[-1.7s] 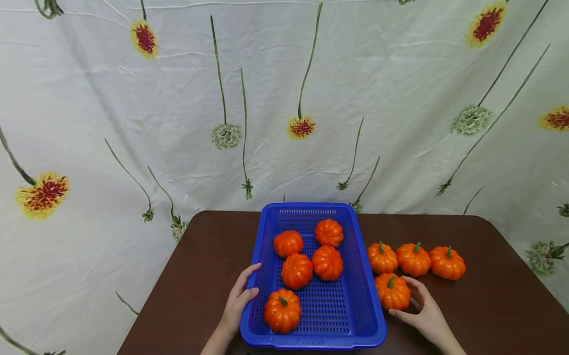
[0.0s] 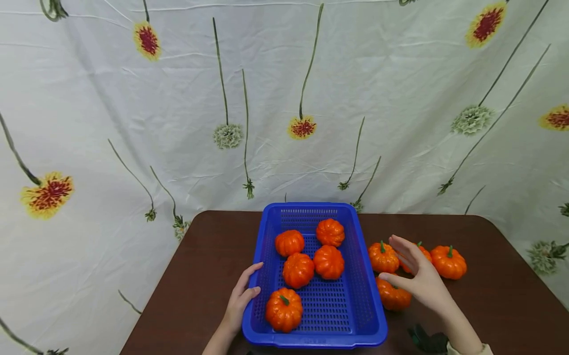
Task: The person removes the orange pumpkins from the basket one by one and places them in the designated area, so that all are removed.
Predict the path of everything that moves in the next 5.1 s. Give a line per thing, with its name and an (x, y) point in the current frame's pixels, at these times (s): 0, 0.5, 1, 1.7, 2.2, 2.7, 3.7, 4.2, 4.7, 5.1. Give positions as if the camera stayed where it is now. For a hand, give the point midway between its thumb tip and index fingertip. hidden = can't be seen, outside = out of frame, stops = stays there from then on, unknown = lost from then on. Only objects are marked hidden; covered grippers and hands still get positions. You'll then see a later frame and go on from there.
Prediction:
right hand: (376, 252) (345, 243) (305, 251) (288, 266) (284, 277) (282, 289) (284, 303) stops

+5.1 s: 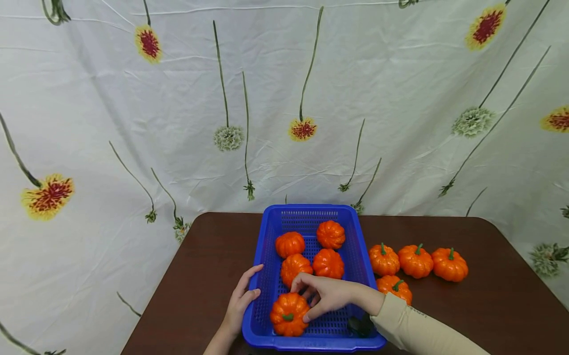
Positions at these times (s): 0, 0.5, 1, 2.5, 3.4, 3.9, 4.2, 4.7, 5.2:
small orange plastic pumpkin: (290, 315) (292, 308) (301, 287) (392, 259) (424, 272) (432, 284) (432, 290) (431, 294) (430, 295)
right hand: (287, 303) (288, 295) (298, 274) (395, 253) (428, 275) (435, 285) (433, 289) (432, 293) (433, 294)

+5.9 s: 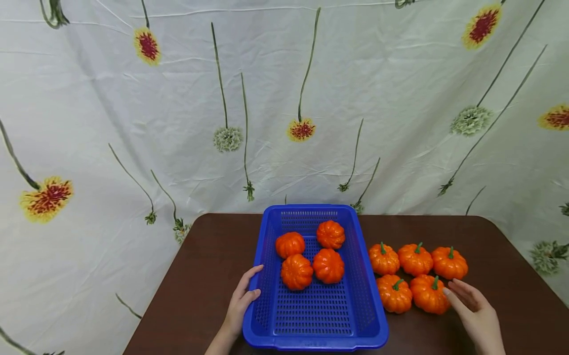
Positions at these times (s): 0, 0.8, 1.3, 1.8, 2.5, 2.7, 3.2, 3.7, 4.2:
right hand: (436, 282) (402, 246) (363, 246) (333, 262) (315, 264) (312, 263) (311, 266) (312, 268) (313, 274)

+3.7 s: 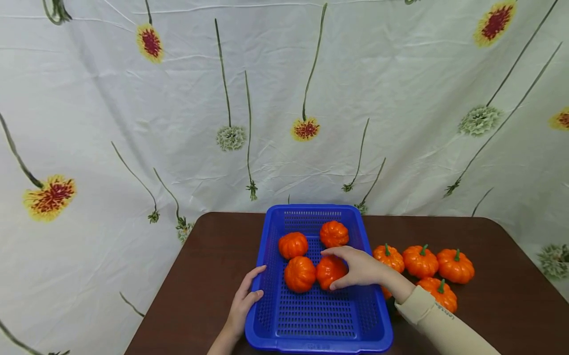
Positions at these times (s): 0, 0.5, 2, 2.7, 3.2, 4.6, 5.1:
small orange plastic pumpkin: (332, 272) (334, 278) (338, 277) (365, 271) (394, 269) (474, 290) (487, 299)
right hand: (315, 269) (316, 275) (329, 266) (361, 261) (393, 263) (474, 291) (486, 297)

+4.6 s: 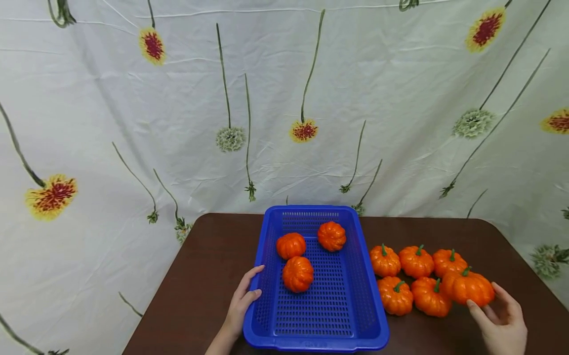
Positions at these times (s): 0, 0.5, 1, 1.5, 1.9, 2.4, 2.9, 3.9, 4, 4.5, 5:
small orange plastic pumpkin: (468, 288) (481, 297) (478, 301) (471, 300) stops
right hand: (468, 290) (480, 296) (475, 299) (472, 297) (472, 297) (476, 287) (446, 254) (340, 231) (330, 232) (295, 239) (287, 248)

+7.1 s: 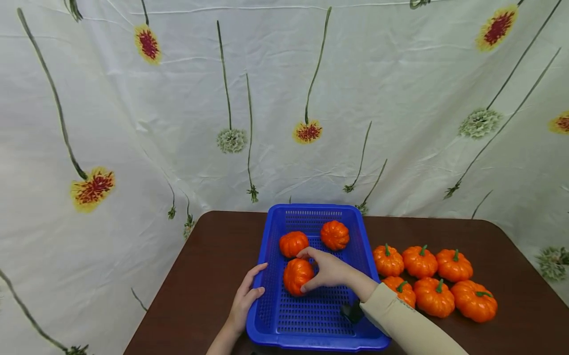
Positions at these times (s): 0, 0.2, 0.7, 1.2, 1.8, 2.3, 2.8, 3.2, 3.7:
small orange plastic pumpkin: (299, 277) (298, 268) (311, 255) (337, 251) (374, 263) (403, 281) (417, 297) (418, 312) (421, 330)
right hand: (288, 271) (290, 263) (304, 250) (327, 244) (361, 255) (389, 269) (404, 283) (405, 298) (404, 317)

